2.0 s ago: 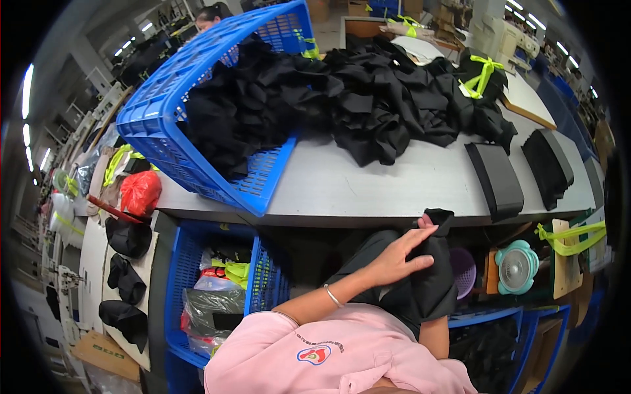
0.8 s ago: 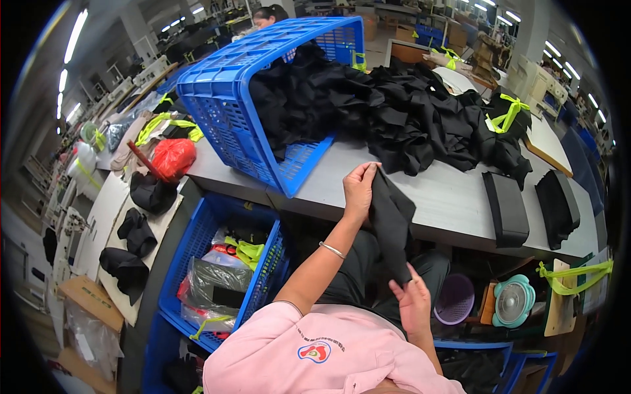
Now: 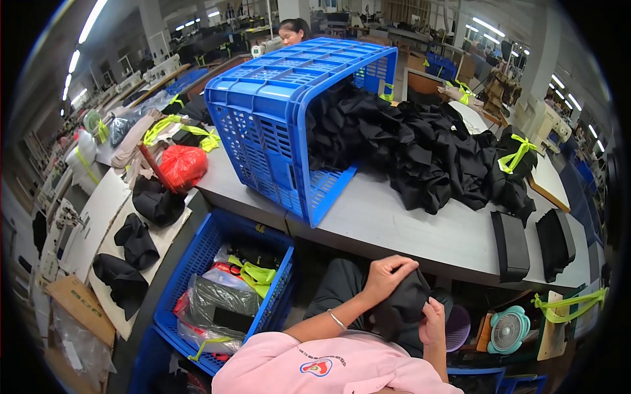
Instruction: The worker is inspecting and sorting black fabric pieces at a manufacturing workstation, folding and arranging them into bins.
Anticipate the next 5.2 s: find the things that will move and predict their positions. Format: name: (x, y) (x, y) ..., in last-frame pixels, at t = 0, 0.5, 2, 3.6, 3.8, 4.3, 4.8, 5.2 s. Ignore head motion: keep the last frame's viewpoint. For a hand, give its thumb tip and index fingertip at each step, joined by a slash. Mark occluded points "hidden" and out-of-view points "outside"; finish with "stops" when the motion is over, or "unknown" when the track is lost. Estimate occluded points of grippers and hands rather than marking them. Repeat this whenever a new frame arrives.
black fabric pouch with loop: (402, 300) (413, 319) (360, 274) (369, 264) (374, 271) (386, 262) (457, 233) (461, 237)
left hand: (412, 265)/(413, 264) (417, 297)/(421, 302) (357, 282)/(369, 274) (377, 254)/(394, 239) (376, 276)/(392, 261) (374, 266)/(387, 254) (438, 267)/(441, 259) (455, 247)/(456, 232)
right hand: (421, 304)/(419, 301) (433, 274)/(425, 290) (332, 285)/(329, 283) (406, 256)/(413, 239) (410, 258)/(412, 247) (433, 287)/(433, 284) (496, 226)/(505, 216) (482, 259)/(479, 254)

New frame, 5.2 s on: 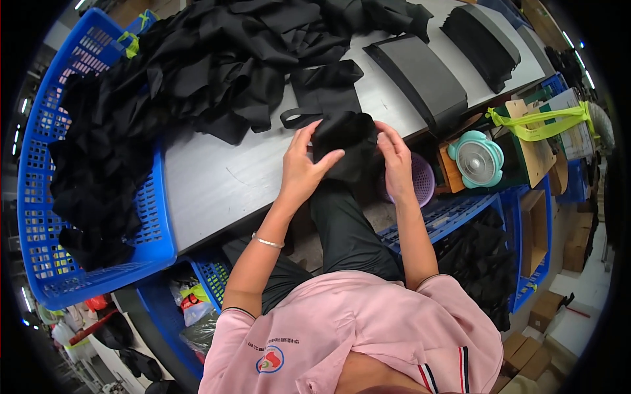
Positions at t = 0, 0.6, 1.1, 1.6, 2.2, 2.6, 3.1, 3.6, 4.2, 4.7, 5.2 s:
black fabric pouch with loop: (337, 118) (324, 128) (309, 154) (311, 152) (309, 128) (311, 139) (311, 139) (311, 139) (311, 139) (312, 145) (349, 171)
stiff dark insert panels: (424, 77) (424, 77) (424, 77) (424, 77) (424, 77) (434, 62) (269, 202) (263, 225) (386, 192) (345, 228) (345, 232)
left hand: (333, 146)/(320, 124) (332, 175)/(333, 164) (300, 205)/(291, 204) (270, 180)/(273, 166) (325, 109)/(303, 82) (328, 133)/(321, 104) (266, 245)/(293, 188) (257, 230)/(286, 214) (330, 192)/(327, 172) (286, 195)/(292, 169) (349, 237)/(369, 230)
right hand: (388, 132)/(380, 123) (347, 165)/(347, 149) (321, 203)/(321, 191) (358, 186)/(350, 178) (428, 103)/(438, 88) (440, 83)/(442, 80) (318, 253)/(310, 241) (323, 256)/(324, 245) (393, 235)/(386, 212) (368, 251)/(367, 231) (355, 223)/(355, 208)

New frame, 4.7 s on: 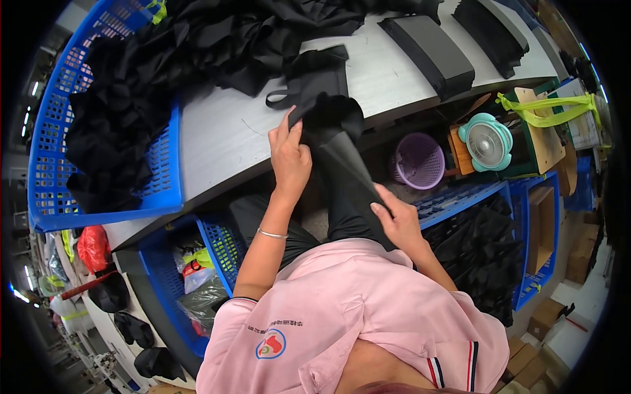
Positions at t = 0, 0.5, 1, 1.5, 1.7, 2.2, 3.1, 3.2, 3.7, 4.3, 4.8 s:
black fabric pouch with loop: (323, 97) (358, 118) (351, 103) (350, 113) (349, 116) (339, 119) (342, 104) (343, 106) (347, 90) (354, 104) (330, 158)
left hand: (297, 145)/(304, 120) (357, 186)/(377, 176) (330, 167)/(300, 133) (333, 170)/(336, 137) (336, 170)/(339, 137) (338, 171)/(337, 136) (301, 166)/(298, 138) (305, 163)/(305, 141) (333, 151)/(340, 154) (344, 178)/(350, 172) (316, 166)/(320, 159)
right hand: (375, 207)/(375, 184) (363, 177)/(364, 162) (363, 142)/(363, 127) (372, 133)/(358, 119) (373, 136)/(357, 122) (365, 129)/(351, 122) (340, 142)/(338, 128) (341, 145)/(336, 136) (330, 143)/(322, 118) (333, 154)/(337, 136) (389, 170)/(385, 159)

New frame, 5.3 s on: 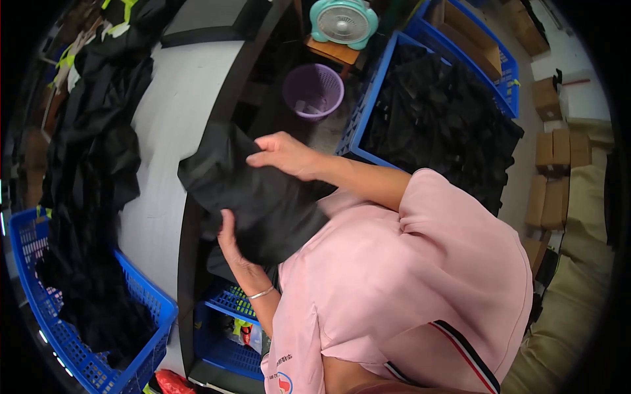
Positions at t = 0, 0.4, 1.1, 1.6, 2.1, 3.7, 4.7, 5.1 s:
black fabric pouch with loop: (251, 197) (379, 114) (379, 145) hidden hidden hidden hidden hidden
black fabric pouch with loop: hidden hidden hidden (117, 158) (160, 179) (210, 214) (192, 203) (184, 236)
left hand: (228, 209)/(234, 195) (267, 197)/(266, 182) (265, 226)/(265, 219) (233, 210)/(235, 197) (164, 203)/(140, 212) (194, 241)/(153, 232) (150, 223)/(159, 217) (124, 254)/(128, 245)
right hand: (248, 162)/(243, 165) (399, 104)/(397, 100) (372, 134)/(376, 126) (157, 177)/(146, 173) (212, 222)/(182, 204) (226, 249)/(202, 246) (188, 231)/(182, 221) (229, 219)/(228, 213)

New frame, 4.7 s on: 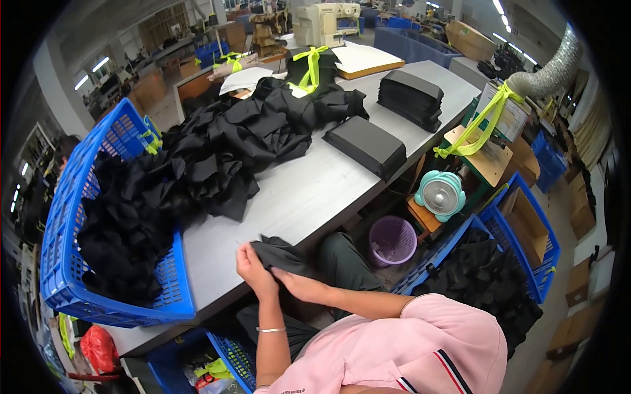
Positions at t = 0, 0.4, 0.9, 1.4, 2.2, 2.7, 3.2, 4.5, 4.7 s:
black fabric pouch with loop: (284, 258) (259, 274) (286, 291) (309, 288) (269, 307) (256, 294) (258, 290) (278, 189) (273, 195)
left hand: (248, 244)/(257, 246) (204, 241)/(211, 240) (252, 252)/(262, 254) (289, 301)/(291, 278) (271, 263)/(282, 260) (287, 289)/(286, 275) (291, 282)/(282, 261) (272, 224)/(263, 218) (243, 226)/(240, 215)
right hand: (272, 272)/(268, 264) (316, 286)/(316, 283) (282, 258)/(279, 254) (278, 307)/(265, 303) (294, 271)/(290, 274) (294, 248)/(290, 230) (293, 269)/(288, 259) (282, 229)/(281, 219) (315, 196)/(315, 193)

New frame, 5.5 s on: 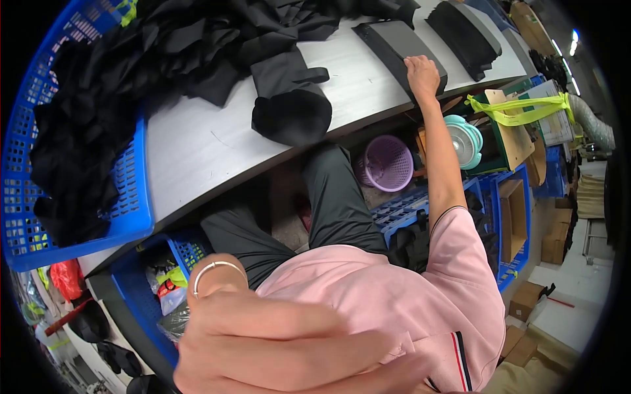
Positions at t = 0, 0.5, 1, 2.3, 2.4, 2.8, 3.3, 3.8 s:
black fabric pouch with loop: (289, 98) (289, 98) (289, 98) (289, 98) (289, 98) (291, 80) (295, 114) (273, 129)
stiff dark insert panels: (406, 49) (404, 55) (352, 106) (282, 174) (309, 164) (327, 155) (314, 181) (298, 212)
right hand: (405, 60)/(407, 60) (397, 74)/(399, 78) (357, 162)/(361, 161) (325, 214)/(321, 194) (341, 204)/(336, 188) (347, 196)/(350, 171) (331, 191)/(323, 168) (317, 170)/(307, 157)

